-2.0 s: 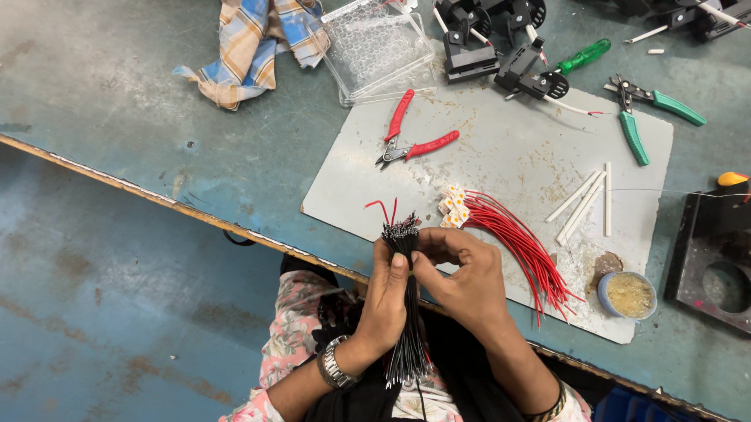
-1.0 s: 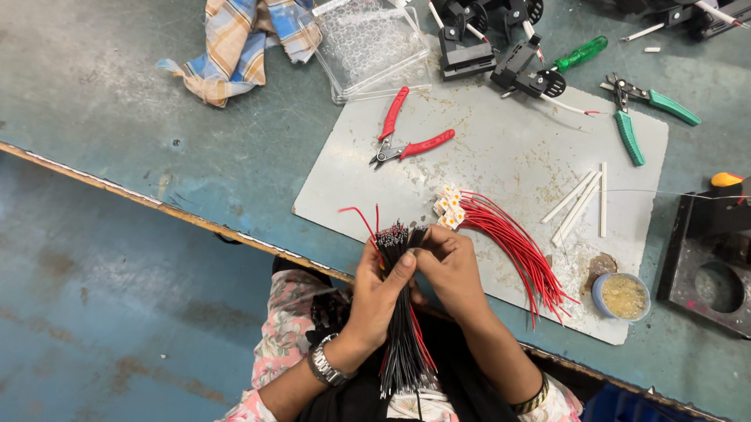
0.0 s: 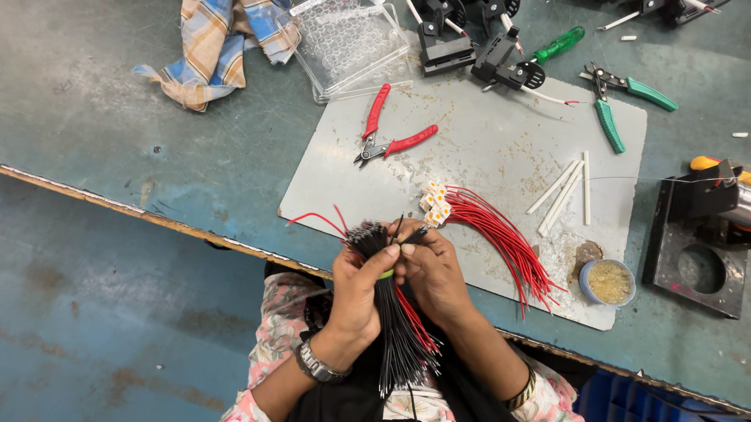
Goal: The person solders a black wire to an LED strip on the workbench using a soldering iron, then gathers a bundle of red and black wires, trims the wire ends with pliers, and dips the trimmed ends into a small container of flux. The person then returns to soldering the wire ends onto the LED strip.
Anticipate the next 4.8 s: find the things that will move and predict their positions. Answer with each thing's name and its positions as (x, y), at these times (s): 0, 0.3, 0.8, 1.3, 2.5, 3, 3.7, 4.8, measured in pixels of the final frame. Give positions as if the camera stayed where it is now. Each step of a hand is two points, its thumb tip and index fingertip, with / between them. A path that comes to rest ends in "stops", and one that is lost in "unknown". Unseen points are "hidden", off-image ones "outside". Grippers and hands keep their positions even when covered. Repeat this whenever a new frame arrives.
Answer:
banded bundle of red and black wires: (391, 299) (386, 294) (391, 294) (400, 304) (179, 139) stops
small bunch of black wires: (406, 244) (404, 244) (410, 249) (442, 245) (441, 266) (418, 273) (422, 297) (396, 292)
left hand: (393, 249)/(395, 240) (386, 242)/(387, 237) (395, 251)/(383, 242) (408, 263)/(383, 252) (440, 274)/(445, 289) (418, 287)/(426, 280) (423, 313)/(426, 322) (407, 297)/(407, 301)
right hand: (407, 247)/(404, 239) (403, 248)/(399, 237) (406, 253)/(400, 241) (483, 230)/(475, 219) (456, 265)/(443, 259) (424, 272)/(430, 226) (428, 298)/(429, 252) (446, 274)/(456, 220)

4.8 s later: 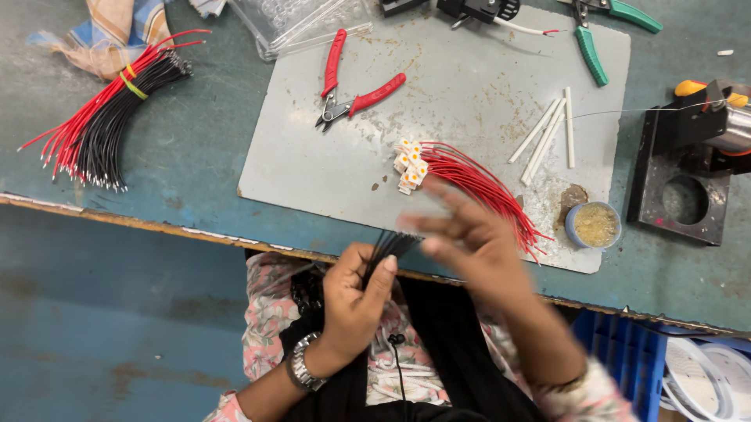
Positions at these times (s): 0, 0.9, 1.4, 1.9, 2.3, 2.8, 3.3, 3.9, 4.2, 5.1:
small bunch of black wires: (379, 258) (336, 260) (345, 264) (361, 267) (370, 273) stops
red-handled cutting pliers: (346, 94) (341, 97) (469, 105) (453, 297) (441, 304) stops
left hand: (391, 262)/(392, 265) (352, 260)/(354, 267) (369, 264)/(372, 270) (387, 265)/(385, 280) (395, 267)/(395, 262) (391, 271)/(394, 256) (391, 268)/(399, 268) (391, 267)/(399, 269) (391, 269)/(401, 268) (392, 268)/(405, 265)
right hand: (429, 233)/(434, 175) (345, 127)/(315, 84) (446, 151)/(436, 89) (456, 327)/(426, 280) (442, 335)/(411, 290) (438, 327)/(409, 284) (436, 327)/(412, 285) (433, 325)/(411, 288) (433, 325)/(410, 289) (433, 322)/(415, 298)

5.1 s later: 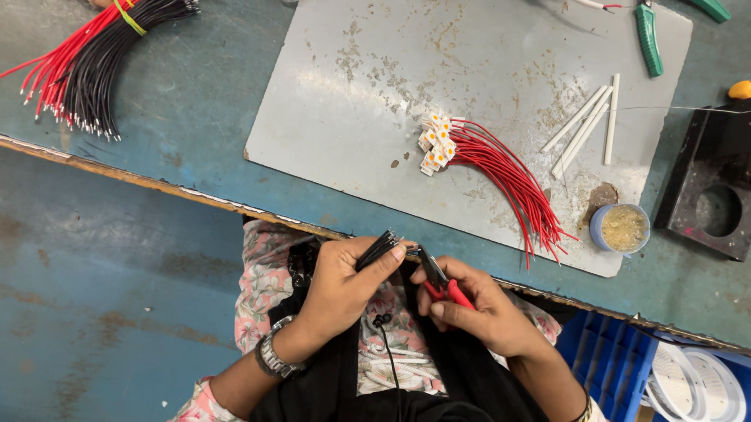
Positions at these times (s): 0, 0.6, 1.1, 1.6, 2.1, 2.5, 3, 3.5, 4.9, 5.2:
small bunch of black wires: (373, 253) (377, 259) (376, 259) (376, 258) (383, 251) (376, 253) (376, 254) (374, 254) (387, 259) (387, 259)
left hand: (399, 252)/(412, 249) (402, 258)/(408, 249) (401, 260)/(405, 260) (400, 259)/(403, 264) (401, 251)/(404, 247) (401, 258)/(400, 263) (402, 259)/(398, 269) (401, 259)/(397, 267) (405, 259)/(407, 242) (404, 259)/(406, 244)
right hand: (434, 310)/(416, 283) (439, 314)/(414, 274) (434, 314)/(414, 280) (431, 311)/(414, 284) (450, 311)/(426, 277) (445, 313)/(422, 275) (441, 314)/(419, 280) (440, 313)/(417, 280) (447, 309)/(421, 272) (445, 306)/(421, 274)

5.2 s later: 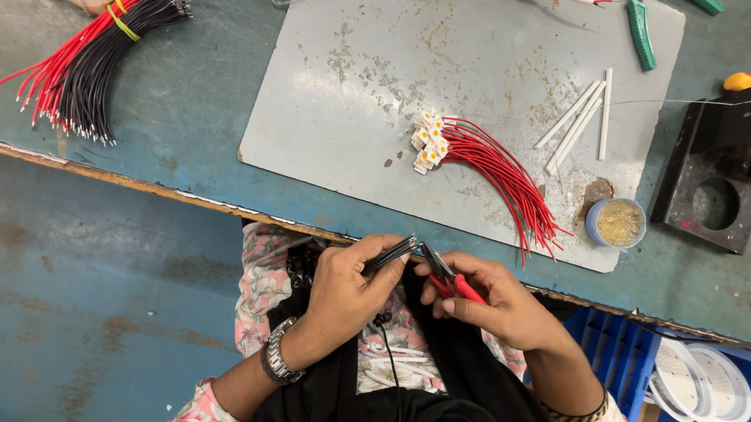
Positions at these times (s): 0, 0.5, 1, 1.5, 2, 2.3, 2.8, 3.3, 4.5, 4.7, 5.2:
small bunch of black wires: (385, 258) (384, 255) (389, 240) (387, 245) (388, 249) (388, 246) (391, 251) (393, 260) stops
red-handled cutting pliers: (449, 282) (460, 277) (469, 282) (464, 285) (464, 280) (462, 282) (462, 289) (466, 277) (461, 283) stops
left hand: (402, 258)/(404, 242) (403, 255)/(404, 242) (393, 245)/(401, 242) (395, 248)/(398, 256) (396, 252)/(396, 262) (397, 248)/(397, 259) (402, 251)/(401, 257) (405, 262)/(405, 263) (403, 265)/(410, 252) stops
right hand: (444, 305)/(420, 273) (451, 297)/(430, 270) (463, 306)/(440, 272) (459, 308)/(436, 274) (462, 305)/(437, 268) (461, 305)/(436, 269) (464, 316)/(434, 278) (470, 304)/(437, 273) (464, 311)/(433, 280) stops

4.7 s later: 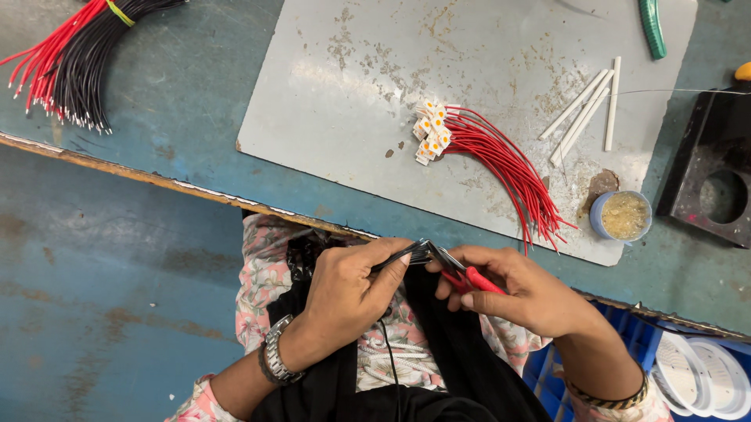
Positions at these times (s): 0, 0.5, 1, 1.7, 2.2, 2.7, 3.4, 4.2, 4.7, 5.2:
small bunch of black wires: (392, 258) (392, 257) (392, 255) (395, 248) (399, 251) (402, 253) (401, 252) (346, 261) (340, 267) (346, 269)
red-handled cutting pliers: (464, 275) (461, 274) (461, 273) (462, 277) (461, 276) (462, 274) (463, 272) (409, 277) stops
left hand: (403, 257)/(411, 244) (402, 256)/(410, 242) (402, 256)/(409, 242) (401, 251)/(403, 237) (407, 254)/(409, 242) (411, 257)/(408, 243) (411, 255)/(409, 242) (349, 264)/(355, 256) (342, 271)/(348, 262) (350, 273)/(355, 258)
right hand: (464, 304)/(434, 272) (463, 301)/(434, 272) (463, 300)/(431, 269) (465, 306)/(434, 274) (465, 306)/(432, 273) (464, 301)/(432, 269) (465, 299)/(433, 267) (417, 299)/(385, 282) (419, 309)/(379, 280) (419, 304)/(388, 287)

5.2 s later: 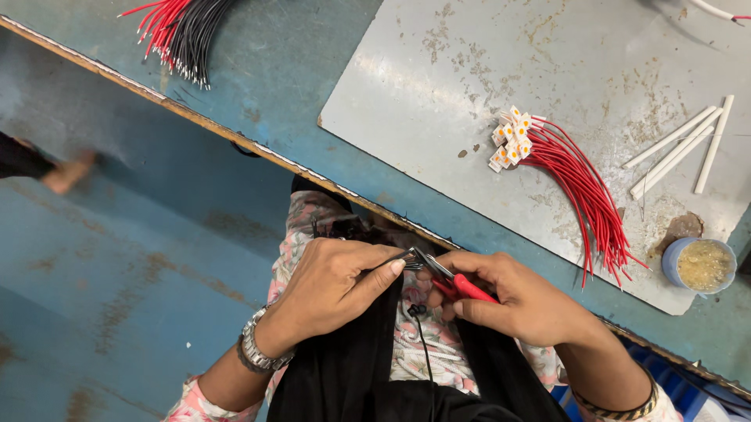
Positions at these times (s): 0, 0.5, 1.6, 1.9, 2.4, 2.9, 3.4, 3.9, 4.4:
small bunch of black wires: (394, 260) (394, 260) (379, 229) (381, 225) (422, 220) (428, 213) (443, 212) (458, 221) (464, 224)
red-handled cutting pliers: (454, 282) (452, 283) (486, 59) (435, 46) stops
left hand: (398, 265)/(403, 252) (397, 266)/(402, 254) (368, 224)/(386, 250) (360, 222)/(396, 240) (414, 230)/(434, 237) (420, 223)/(439, 227) (437, 223)/(448, 236) (457, 240)/(450, 258) (458, 238)/(464, 250)
right hand: (457, 310)/(427, 287) (457, 310)/(428, 292) (469, 95)/(460, 33) (428, 83)/(420, 21) (493, 237)/(490, 203) (436, 231)/(420, 207) (451, 215)/(415, 196) (461, 228)/(471, 182) (470, 224)/(478, 186)

